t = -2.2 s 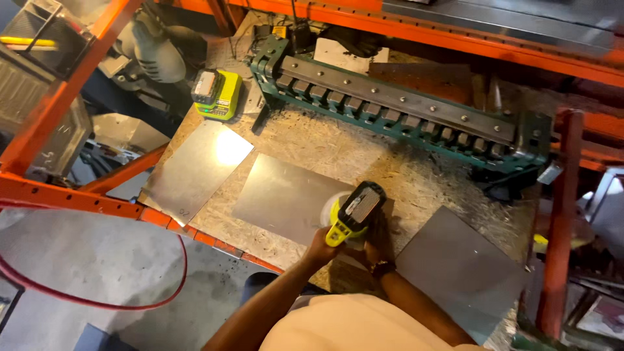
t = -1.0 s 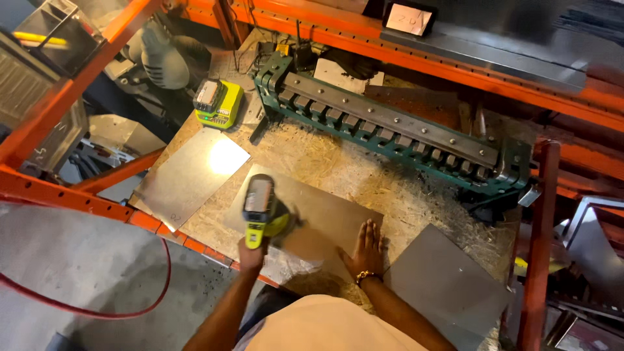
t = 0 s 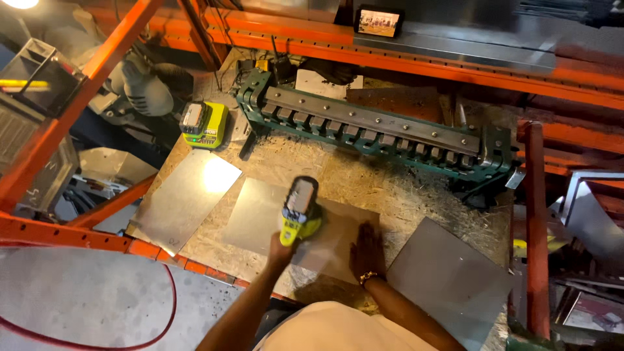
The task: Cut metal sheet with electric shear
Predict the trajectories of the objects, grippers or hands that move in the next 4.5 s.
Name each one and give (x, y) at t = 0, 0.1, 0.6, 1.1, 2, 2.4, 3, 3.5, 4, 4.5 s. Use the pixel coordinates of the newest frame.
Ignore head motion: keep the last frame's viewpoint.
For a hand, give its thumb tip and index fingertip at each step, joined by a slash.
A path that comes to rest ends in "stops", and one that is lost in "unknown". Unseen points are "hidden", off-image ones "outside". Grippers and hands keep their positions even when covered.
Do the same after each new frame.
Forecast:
yellow-green cordless polisher: (299, 209) (304, 217) (332, 234) (320, 197) (259, 221) (264, 188) (312, 235) (340, 208) (314, 210) (261, 226)
left hand: (302, 238)/(298, 243) (307, 248)/(303, 251) (324, 263)/(321, 265) (323, 227)/(321, 223) (271, 247)/(267, 257) (274, 218)/(271, 225) (310, 265)/(307, 266) (337, 238)/(336, 239) (316, 239)/(313, 236) (270, 253)/(266, 261)
right hand: (351, 244)/(361, 224) (351, 244)/(361, 224) (356, 246)/(358, 225) (354, 246)/(362, 223) (354, 245)/(361, 223) (355, 245)/(360, 223) (355, 244)/(361, 224) (351, 260)/(360, 227) (345, 267)/(364, 226) (342, 277)/(363, 227)

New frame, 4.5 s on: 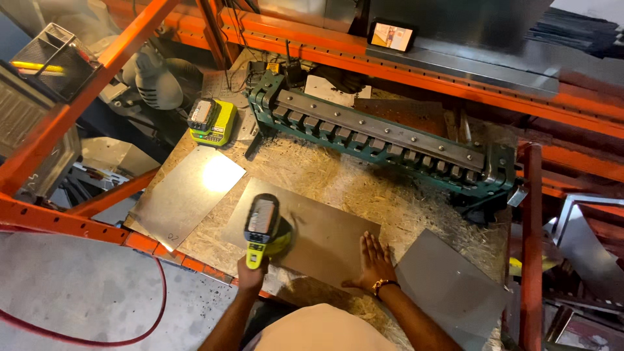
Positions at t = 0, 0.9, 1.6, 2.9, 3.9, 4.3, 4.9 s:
yellow-green cordless polisher: (262, 228) (284, 200) (361, 238) (242, 221) (297, 218) (336, 259) (335, 217)
left hand: (269, 257)/(264, 264) (287, 230)/(285, 237) (351, 267)/(348, 261) (256, 249)/(251, 255) (297, 248)/(292, 254) (325, 286)/(323, 284) (331, 245)/(328, 243)
right hand: (340, 285)/(363, 236) (351, 294)/(362, 235) (349, 291)/(375, 246) (350, 290)/(355, 251) (357, 285)/(359, 250) (351, 291)/(371, 247) (349, 292)/(355, 255)

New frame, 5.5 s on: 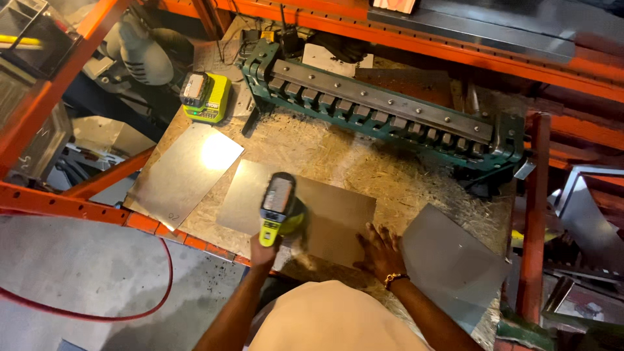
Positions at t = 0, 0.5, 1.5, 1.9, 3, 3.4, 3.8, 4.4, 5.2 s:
yellow-green cordless polisher: (278, 207) (233, 201) (274, 200) (319, 230) (301, 190) (264, 213) (226, 206) (195, 225) (263, 201)
left hand: (284, 235)/(280, 240) (247, 225)/(244, 233) (278, 232)/(274, 236) (313, 259)/(312, 257) (301, 219)/(296, 222) (269, 242)/(264, 247) (242, 230)/(238, 237) (219, 250)/(219, 256) (268, 232)/(264, 237)

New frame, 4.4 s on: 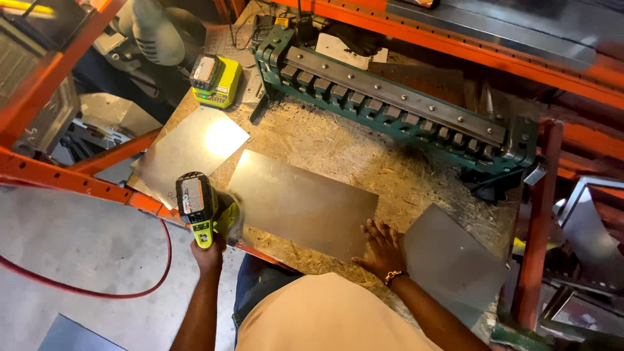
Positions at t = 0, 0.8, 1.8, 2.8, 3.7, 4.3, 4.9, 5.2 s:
yellow-green cordless polisher: (199, 208) (268, 188) (263, 155) (251, 153) (286, 188) (312, 183) (292, 180) (262, 178)
left hand: (222, 234)/(221, 240) (272, 219)/(267, 224) (269, 185)/(266, 188) (261, 183)/(256, 185) (286, 218)/(281, 221) (311, 212)/(306, 214) (292, 208)/(287, 208) (263, 210)/(258, 212)

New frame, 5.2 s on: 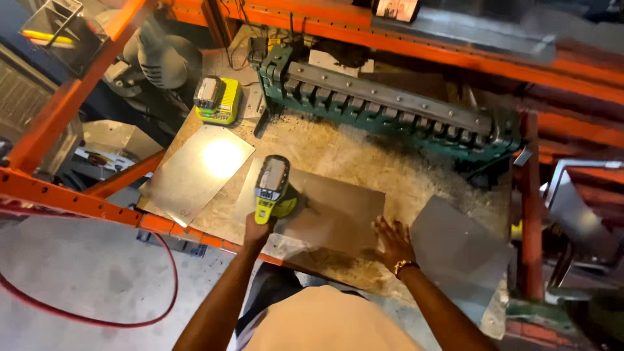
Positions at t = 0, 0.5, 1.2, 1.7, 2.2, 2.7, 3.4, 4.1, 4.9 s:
yellow-green cordless polisher: (272, 187) (254, 211) (268, 207) (310, 192) (346, 186) (365, 175) (357, 180) (319, 185) (318, 185)
long rectangular metal sheet: (310, 208) (307, 210) (305, 201) (301, 203) (304, 200) (300, 201) (302, 206) (301, 205) (295, 207)
left hand: (276, 217)/(271, 220) (245, 237)/(244, 239) (254, 236)/(255, 233) (296, 219)/(293, 219) (334, 213)/(332, 211) (357, 200)/(353, 200) (348, 201)/(346, 204) (308, 208)/(305, 207) (307, 210)/(305, 210)
right hand: (364, 251)/(372, 221) (323, 231)/(374, 228) (332, 219)/(372, 196) (332, 229)/(348, 215) (356, 241)/(361, 228) (362, 248)/(358, 236) (349, 237)/(369, 221) (329, 226)/(351, 211) (345, 237)/(353, 235)

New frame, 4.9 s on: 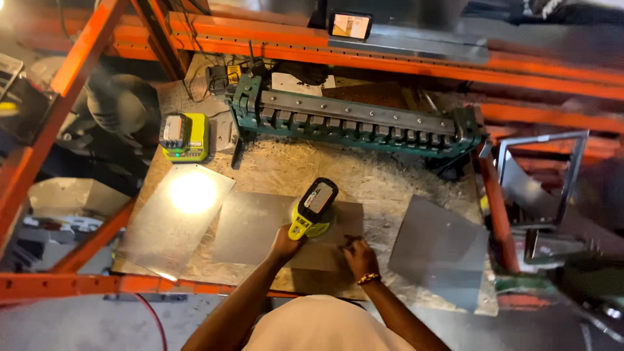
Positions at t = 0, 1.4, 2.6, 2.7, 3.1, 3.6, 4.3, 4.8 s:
yellow-green cordless polisher: (313, 208) (272, 199) (346, 202) (348, 202) (349, 210) (351, 205) (345, 201) (320, 204)
left hand: (308, 236)/(305, 235) (272, 227)/(270, 228) (336, 227)/(336, 222) (335, 226)/(334, 224) (334, 232)/(335, 229) (339, 230)/(338, 229) (333, 227)/(332, 223) (310, 231)/(311, 230)
right hand: (344, 251)/(351, 247) (332, 264)/(343, 230) (341, 261)/(367, 235) (343, 262)/(369, 235) (367, 277)/(365, 263) (354, 270)/(360, 258) (335, 258)/(357, 227) (333, 256)/(360, 226)

